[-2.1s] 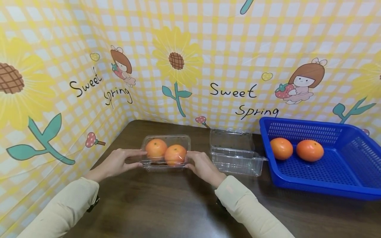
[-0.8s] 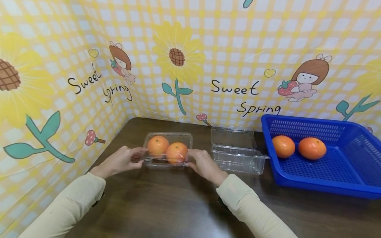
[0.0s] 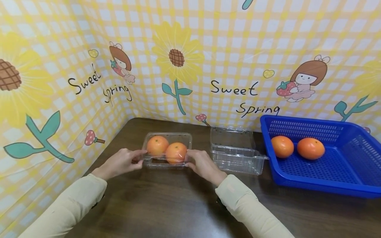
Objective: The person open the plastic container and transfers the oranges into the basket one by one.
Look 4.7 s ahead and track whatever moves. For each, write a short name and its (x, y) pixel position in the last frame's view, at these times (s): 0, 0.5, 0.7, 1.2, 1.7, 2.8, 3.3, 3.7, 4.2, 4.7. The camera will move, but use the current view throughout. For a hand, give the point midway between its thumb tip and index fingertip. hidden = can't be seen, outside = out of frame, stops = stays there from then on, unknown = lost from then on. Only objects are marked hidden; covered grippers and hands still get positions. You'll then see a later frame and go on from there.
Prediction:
clear plastic clamshell container: (167, 149) (167, 149) (167, 149) (167, 149) (167, 149) (166, 149) (165, 146) (165, 144) (167, 141) (167, 140)
left hand: (139, 156) (138, 156) (137, 157) (136, 160) (136, 159) (132, 147) (133, 132) (135, 123) (139, 111) (141, 108)
right hand: (179, 162) (180, 162) (180, 162) (180, 162) (181, 161) (180, 152) (180, 140) (180, 130) (184, 119) (184, 114)

